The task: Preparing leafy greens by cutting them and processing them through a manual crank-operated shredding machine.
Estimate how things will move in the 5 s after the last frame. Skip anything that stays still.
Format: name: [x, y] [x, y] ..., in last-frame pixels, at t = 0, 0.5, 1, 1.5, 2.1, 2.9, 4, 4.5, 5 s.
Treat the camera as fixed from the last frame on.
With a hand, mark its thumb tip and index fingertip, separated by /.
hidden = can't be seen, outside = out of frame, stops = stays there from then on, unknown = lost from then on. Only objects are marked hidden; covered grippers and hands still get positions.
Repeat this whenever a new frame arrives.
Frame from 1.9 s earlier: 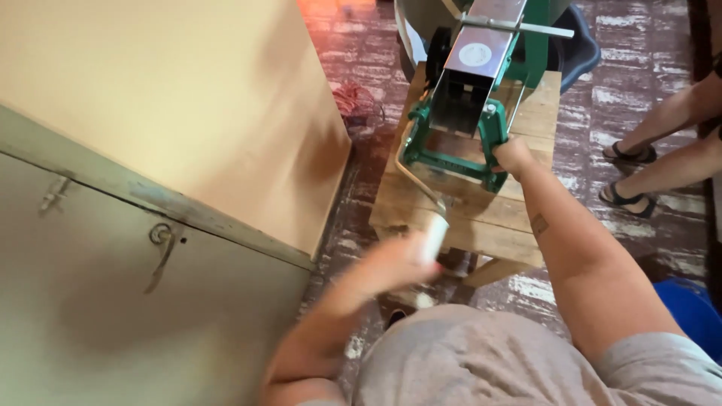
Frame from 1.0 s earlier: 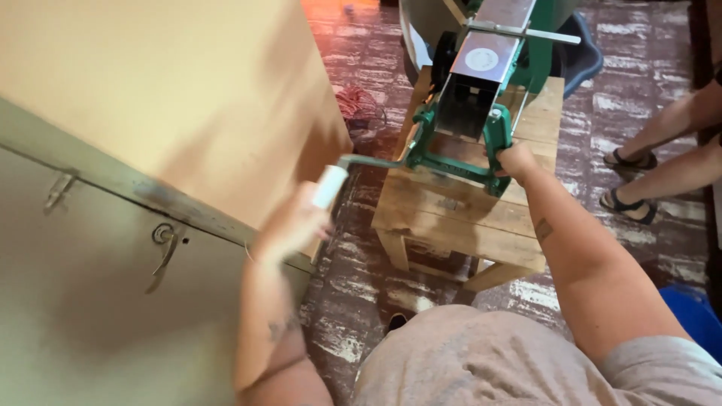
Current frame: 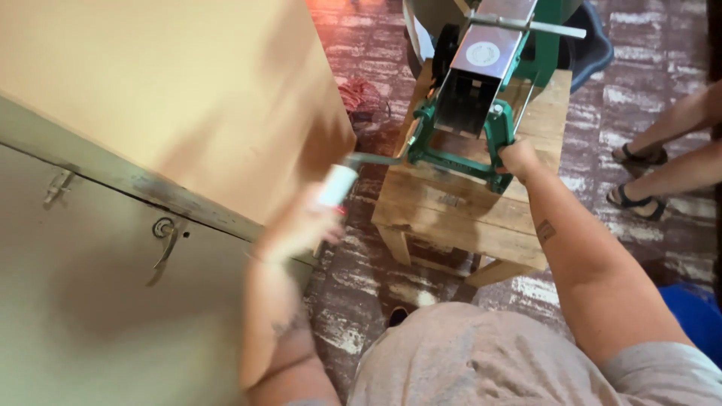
metal crank with white handle: [334, 189] [348, 194] [389, 217] [410, 219] [427, 255] [317, 187] [426, 236] [433, 241] [434, 244]
left hand: [343, 218]/[342, 206] [354, 225]/[353, 201] [381, 243]/[378, 221] [409, 245]/[407, 223] [426, 279]/[418, 262] [327, 223]/[322, 211] [423, 265]/[417, 244] [424, 269]/[424, 241] [427, 273]/[410, 244]

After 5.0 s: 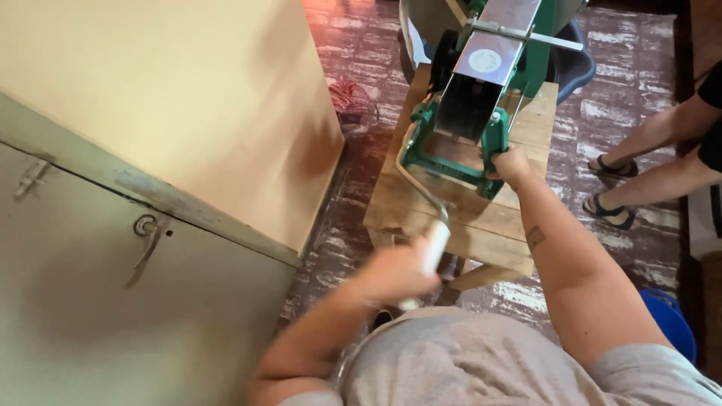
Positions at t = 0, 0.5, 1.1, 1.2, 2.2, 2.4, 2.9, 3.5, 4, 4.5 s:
metal crank with white handle: [432, 248] [422, 237] [410, 257] [337, 224] [308, 198] [408, 229] [421, 239] [408, 260] [389, 254] [386, 256]
left hand: [426, 276]/[407, 247] [413, 269]/[398, 249] [410, 282]/[408, 257] [346, 246]/[345, 233] [327, 228]/[315, 210] [398, 265]/[388, 246] [410, 263]/[406, 241] [406, 284]/[403, 266] [392, 279]/[380, 254] [392, 277]/[383, 258]

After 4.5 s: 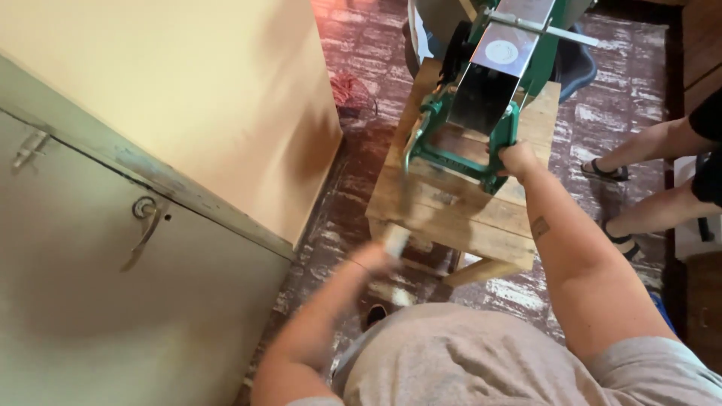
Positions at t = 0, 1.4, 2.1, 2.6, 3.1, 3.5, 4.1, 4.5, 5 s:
metal crank with white handle: [394, 241] [448, 246] [325, 196] [325, 199] [317, 189] [380, 237] [313, 187] [402, 242] [435, 229]
left hand: [401, 262]/[390, 244] [440, 266]/[430, 250] [333, 218]/[325, 209] [329, 220]/[323, 212] [349, 222]/[348, 208] [392, 258]/[380, 240] [320, 213]/[312, 203] [404, 259]/[391, 249] [435, 249]/[418, 241]
right hand: [494, 152]/[503, 146] [494, 152]/[501, 147] [496, 153]/[504, 148] [496, 152]/[503, 148] [496, 154]/[503, 149] [498, 154]/[506, 149] [498, 152]/[506, 148] [500, 153]/[505, 145] [544, 224]/[537, 196]

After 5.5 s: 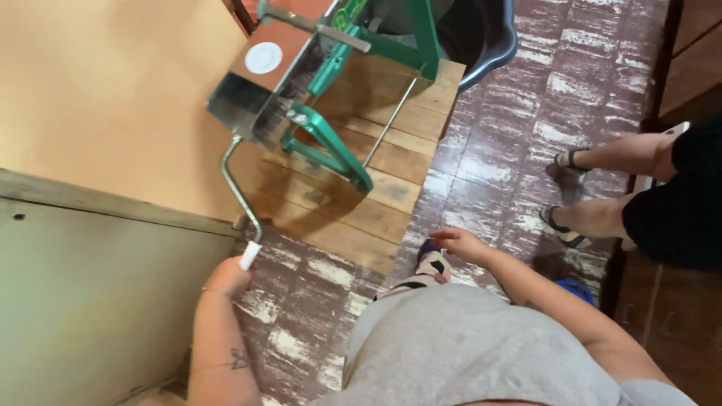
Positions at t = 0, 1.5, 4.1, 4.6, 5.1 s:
shredded leafy greens: hidden [440, 1] [418, 46] [412, 39] [416, 7]
left hand: [251, 278]/[258, 275] outside unknown
right hand: [442, 244]/[432, 235] [507, 10]/[498, 18] [428, 91]/[425, 102] [388, 69]/[373, 66] [417, 34]/[412, 38]

